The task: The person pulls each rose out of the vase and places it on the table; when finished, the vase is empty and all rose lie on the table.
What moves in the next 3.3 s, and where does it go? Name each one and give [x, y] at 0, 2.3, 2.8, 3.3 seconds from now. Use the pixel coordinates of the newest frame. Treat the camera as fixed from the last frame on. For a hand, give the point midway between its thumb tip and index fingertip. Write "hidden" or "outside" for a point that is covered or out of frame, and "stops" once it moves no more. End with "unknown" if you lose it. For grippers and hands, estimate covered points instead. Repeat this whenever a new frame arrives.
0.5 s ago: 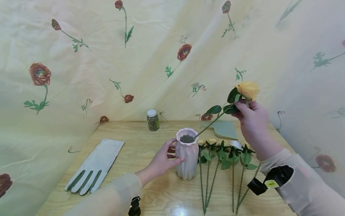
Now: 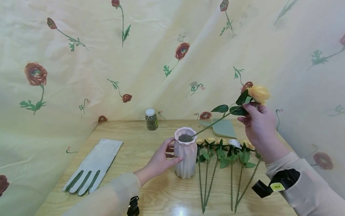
yellow rose: [241, 108] [279, 158] [275, 163] [272, 167]
right hand: [250, 102] [285, 150] [285, 158] [281, 162]

